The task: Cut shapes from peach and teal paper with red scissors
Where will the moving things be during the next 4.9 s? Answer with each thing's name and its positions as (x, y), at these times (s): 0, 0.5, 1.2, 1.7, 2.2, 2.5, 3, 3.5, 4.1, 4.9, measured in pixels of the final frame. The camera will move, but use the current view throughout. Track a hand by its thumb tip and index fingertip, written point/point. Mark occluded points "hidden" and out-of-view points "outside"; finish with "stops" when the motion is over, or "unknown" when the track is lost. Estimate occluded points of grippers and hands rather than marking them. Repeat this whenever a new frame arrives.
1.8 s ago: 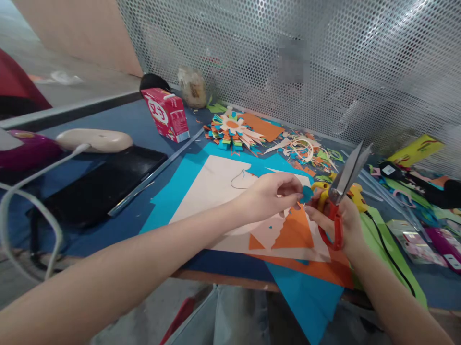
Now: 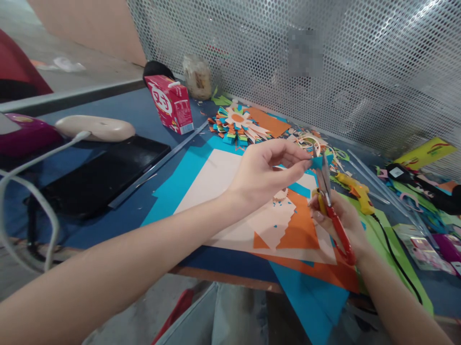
small teal paper piece: (317, 163) (316, 164) (318, 164) (318, 164) (318, 164) (318, 164) (320, 164) (321, 170) (324, 176) (321, 177)
left hand: (314, 165)/(308, 163) (315, 166)/(307, 166) (314, 166)/(308, 165) (312, 166)/(308, 166) (311, 166)/(309, 166) (309, 166)/(308, 165) (313, 172)/(307, 174) (333, 182)/(312, 183) (335, 187)/(312, 189) (339, 187)/(311, 194)

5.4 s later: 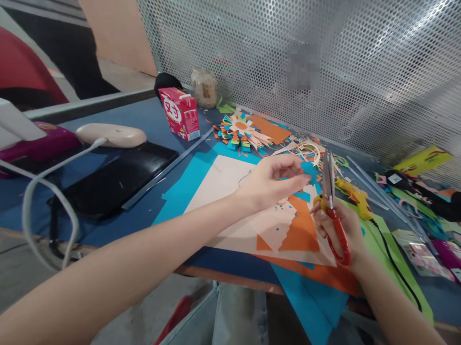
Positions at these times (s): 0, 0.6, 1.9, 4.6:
small teal paper piece: (310, 172) (307, 165) (313, 169) (303, 165)
left hand: (312, 181)/(301, 183) (308, 175)/(297, 161) (310, 171)/(307, 172) (310, 176)/(296, 174)

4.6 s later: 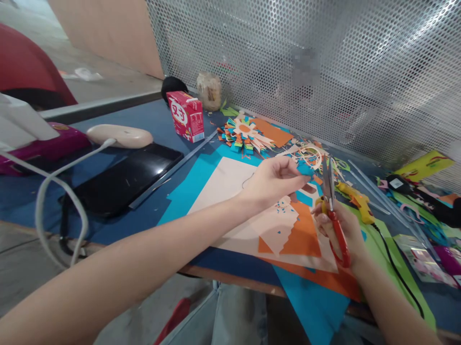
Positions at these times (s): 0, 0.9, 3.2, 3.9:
small teal paper piece: (305, 169) (313, 166) (318, 173) (318, 174)
left hand: (312, 180)/(298, 177) (300, 164)/(311, 162) (310, 170)/(315, 168) (310, 171)/(315, 171)

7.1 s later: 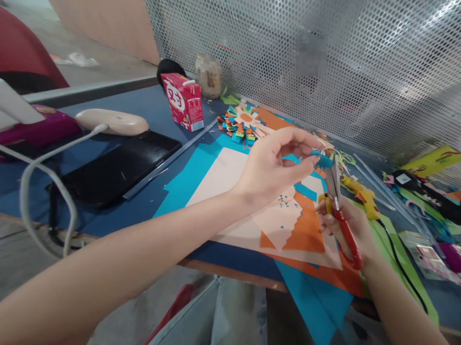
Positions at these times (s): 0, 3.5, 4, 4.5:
small teal paper piece: (323, 160) (326, 160) (316, 153) (321, 157)
left hand: (317, 160)/(320, 151) (322, 163)/(316, 162) (318, 156)/(311, 151) (324, 163)/(310, 161)

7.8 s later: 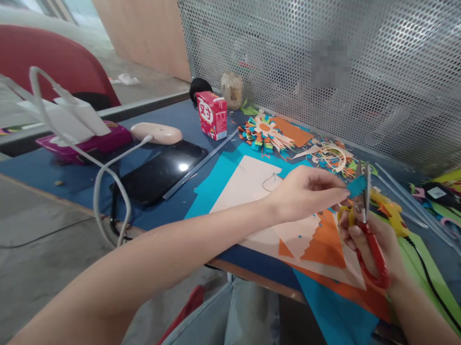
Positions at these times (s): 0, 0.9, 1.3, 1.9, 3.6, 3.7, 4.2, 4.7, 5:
red and yellow handled scissors: (364, 220) (370, 213) (362, 211) (382, 215) stops
small teal paper piece: (356, 187) (330, 170) hidden hidden hidden hidden hidden hidden (309, 187)
left hand: (350, 192)/(349, 204) (321, 173)/(322, 183) (313, 176)/(315, 185) (296, 162)/(295, 174) (296, 169)/(291, 180) (295, 172)/(292, 182) (294, 179)/(295, 183) (295, 168)/(294, 180) (304, 178)/(299, 186)
right hand: (343, 223)/(341, 228) (334, 207)/(343, 210) (331, 209)/(342, 196) (318, 197)/(310, 190) (368, 139)/(373, 131) (366, 139)/(366, 136) (320, 206)/(304, 198) (310, 207)/(298, 197) (318, 208)/(305, 197)

